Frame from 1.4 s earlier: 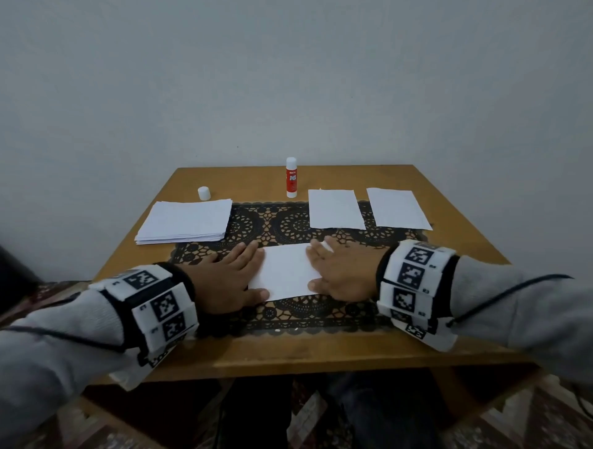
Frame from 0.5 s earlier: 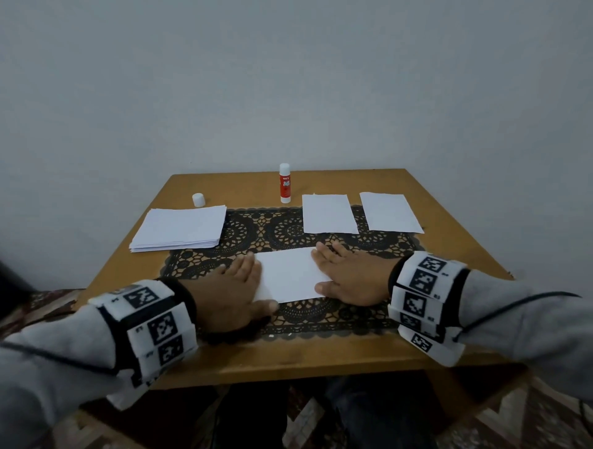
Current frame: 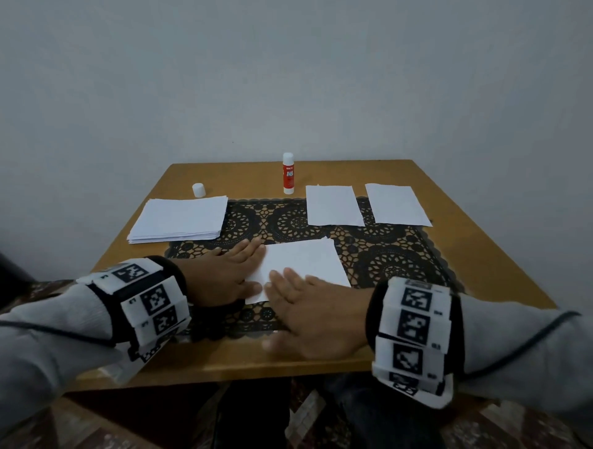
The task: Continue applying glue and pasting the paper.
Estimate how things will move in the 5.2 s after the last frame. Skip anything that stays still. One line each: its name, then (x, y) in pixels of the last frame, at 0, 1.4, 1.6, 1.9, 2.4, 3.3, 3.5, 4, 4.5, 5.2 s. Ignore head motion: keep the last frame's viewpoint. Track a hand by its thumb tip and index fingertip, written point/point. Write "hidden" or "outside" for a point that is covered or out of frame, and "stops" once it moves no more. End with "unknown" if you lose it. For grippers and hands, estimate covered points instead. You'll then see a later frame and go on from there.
white glued paper sheet: (295, 265) (293, 270) (286, 271) (274, 271) (293, 268) (292, 267) (293, 264) (218, 214) (166, 209) (167, 214)
left hand: (261, 285)/(263, 247) (263, 281)/(256, 243) (259, 286)/(251, 247) (258, 287)/(252, 248) (279, 288)/(270, 247) (272, 275)/(263, 241) (264, 253)/(260, 245) (198, 207)/(195, 206) (145, 212)/(148, 211) (151, 221)/(146, 218)
right hand: (267, 341)/(267, 283) (315, 282)/(313, 242) (297, 288)/(298, 248) (268, 284)/(271, 246) (317, 280)/(318, 241) (321, 288)/(323, 239) (320, 284)/(324, 233) (278, 220)/(283, 219) (231, 208)/(230, 212) (221, 209)/(221, 215)

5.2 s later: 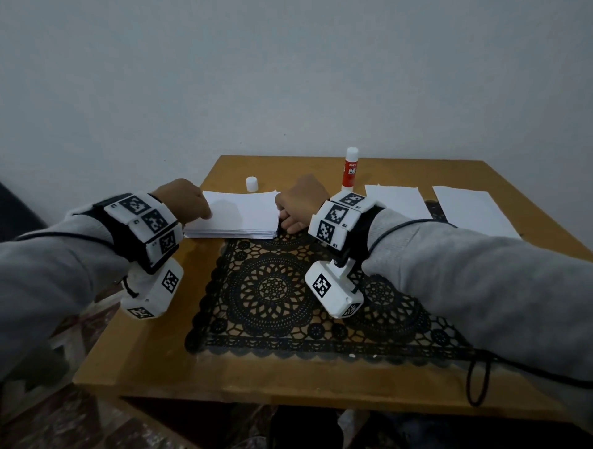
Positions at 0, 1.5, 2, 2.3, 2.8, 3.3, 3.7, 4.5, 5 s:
white paper sheet: (398, 200) (413, 208) (406, 225) (383, 264) (378, 271) (365, 287) (372, 279) (376, 278) (376, 279)
red and white glue stick: (349, 169) (349, 169) (349, 169) (349, 169) (349, 169) (349, 169) (349, 169) (359, 172) (353, 219)
left hand: (207, 214)/(200, 211) (390, 215)/(396, 208) (376, 220)/(389, 222) (329, 239)/(364, 255) (356, 269)/(367, 230) (339, 249)/(369, 231) (340, 251)/(352, 236) (348, 275)/(349, 258) (386, 333)/(366, 277)
right hand: (279, 207)/(279, 213) (461, 205)/(461, 219) (465, 208)/(466, 221) (446, 211)/(447, 224) (447, 208)/(443, 217) (443, 211)/(437, 216) (378, 189)/(383, 179) (351, 188)/(354, 179) (342, 217)/(356, 212)

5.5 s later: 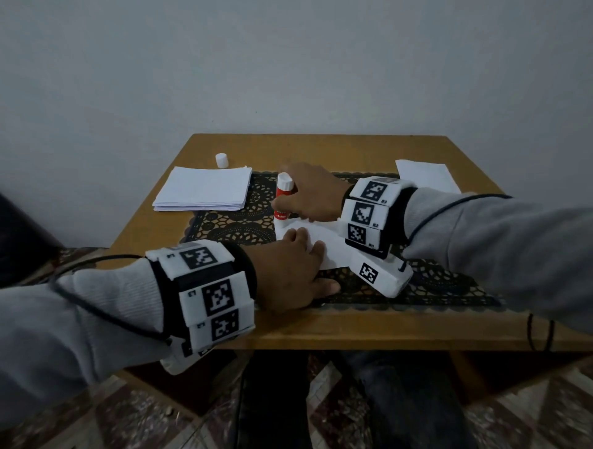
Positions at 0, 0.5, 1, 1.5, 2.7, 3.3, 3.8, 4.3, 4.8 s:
white paper sheet: (324, 243) (329, 243) (331, 242) (330, 242) (329, 244) (322, 236) (318, 226) (316, 239) (313, 239)
red and white glue stick: (283, 196) (305, 196) (350, 194) (372, 176) (382, 231) (411, 202) (393, 189) (354, 188) (347, 190)
left hand: (335, 285)/(321, 241) (339, 285)/(323, 243) (339, 277)/(321, 251) (308, 259)/(344, 226) (321, 260)/(346, 222) (322, 262)/(312, 205) (313, 217)/(333, 179) (314, 250)/(310, 221) (317, 247)/(324, 207)
right hand: (270, 199)/(280, 189) (292, 195)/(300, 182) (337, 190)/(351, 182) (359, 175)/(377, 171) (364, 229)/(377, 226) (400, 191)/(415, 196) (381, 177)/(400, 165) (345, 182)/(356, 179) (336, 186)/(347, 179)

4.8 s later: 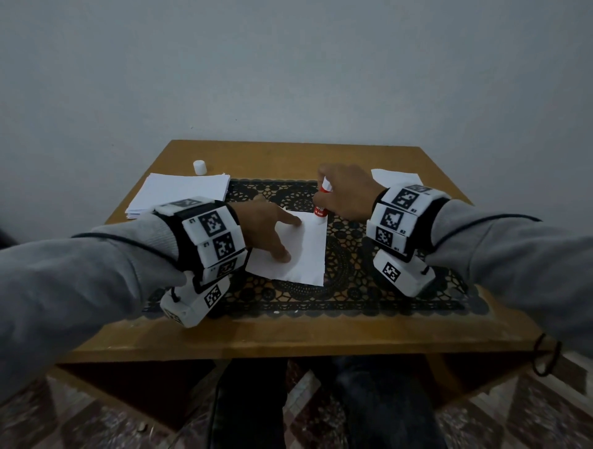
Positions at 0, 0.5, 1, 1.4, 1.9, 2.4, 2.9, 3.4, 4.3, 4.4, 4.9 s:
white paper sheet: (397, 179) (397, 179) (397, 179) (397, 179) (397, 179) (397, 179) (397, 179) (397, 179) (397, 179) (397, 179) (383, 180)
red and white glue stick: (322, 198) (320, 235) (321, 251) (354, 216) (346, 204) (333, 215) (334, 239) (359, 176) (306, 155) stops
left hand: (293, 254)/(301, 215) (292, 255)/(301, 216) (290, 212)/(290, 168) (258, 223)/(288, 221) (282, 250)/(295, 238) (290, 252)/(306, 226) (289, 252)/(306, 226) (290, 254)/(303, 225) (293, 252)/(301, 214) (292, 253)/(300, 213) (287, 225)/(292, 190)
right hand: (312, 194)/(322, 188) (305, 230)/(315, 225) (302, 243)/(311, 241) (339, 209)/(350, 212) (334, 195)/(345, 198) (320, 208)/(328, 205) (315, 233)/(328, 229) (358, 181)/(351, 183) (302, 166)/(315, 155) (314, 166)/(330, 150) (397, 196)/(424, 191)

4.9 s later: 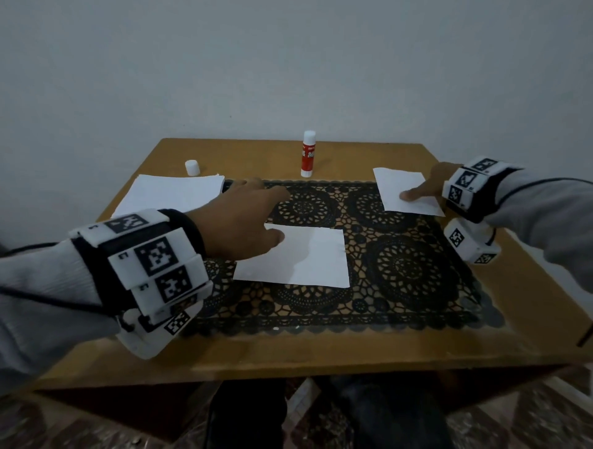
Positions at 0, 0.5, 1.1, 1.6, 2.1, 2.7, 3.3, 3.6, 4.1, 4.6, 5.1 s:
white paper sheet: (406, 191) (408, 178) (345, 245) (301, 261) (302, 273) (302, 274) (302, 280) (283, 274) (300, 288) (296, 279) (292, 270)
left hand: (286, 231)/(291, 192) (276, 217)/(281, 182) (279, 190)/(280, 194) (256, 222)/(233, 235) (252, 231)/(233, 245) (254, 238)/(237, 249) (262, 258)/(263, 219) (264, 273)/(274, 232) (276, 268)/(286, 222) (283, 296)/(282, 247) (272, 274)/(264, 228)
right hand: (401, 196)/(430, 192) (411, 187)/(421, 181) (346, 219)/(332, 208) (344, 235)/(346, 236) (343, 247)/(347, 251) (341, 250)/(350, 253) (339, 244)/(346, 244) (281, 278)/(289, 243) (333, 281)/(335, 222) (297, 277)/(308, 227) (285, 265)/(298, 221)

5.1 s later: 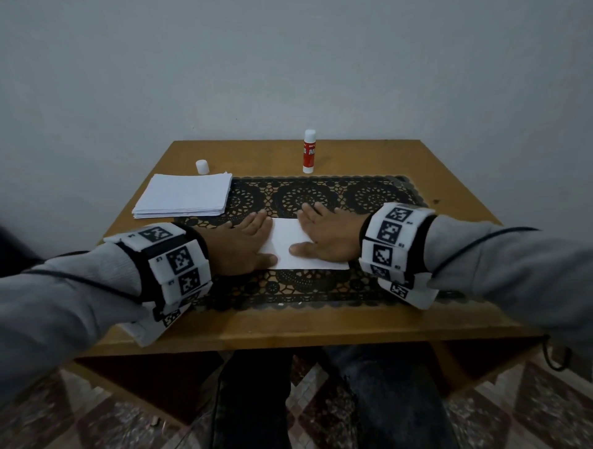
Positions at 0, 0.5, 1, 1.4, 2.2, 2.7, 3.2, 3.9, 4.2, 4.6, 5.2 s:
white paper sheet: (291, 243) (288, 242) (300, 241) (291, 232) (303, 241) (303, 240) (295, 241) (305, 240) (302, 239) stops
left hand: (276, 260)/(269, 219) (270, 254)/(264, 218) (286, 260)/(280, 216) (279, 262)/(271, 217) (300, 292)/(280, 237) (286, 259)/(272, 218) (285, 260)/(272, 219) (285, 261)/(274, 216) (302, 263)/(294, 221) (282, 257)/(272, 216) (283, 244)/(270, 211)
right hand: (289, 251)/(300, 212) (296, 260)/(297, 221) (318, 257)/(324, 211) (280, 271)/(287, 228) (329, 260)/(335, 220) (326, 256)/(334, 218) (296, 250)/(306, 212) (339, 251)/(334, 213) (308, 266)/(309, 224) (336, 253)/(339, 212) (315, 253)/(323, 216)

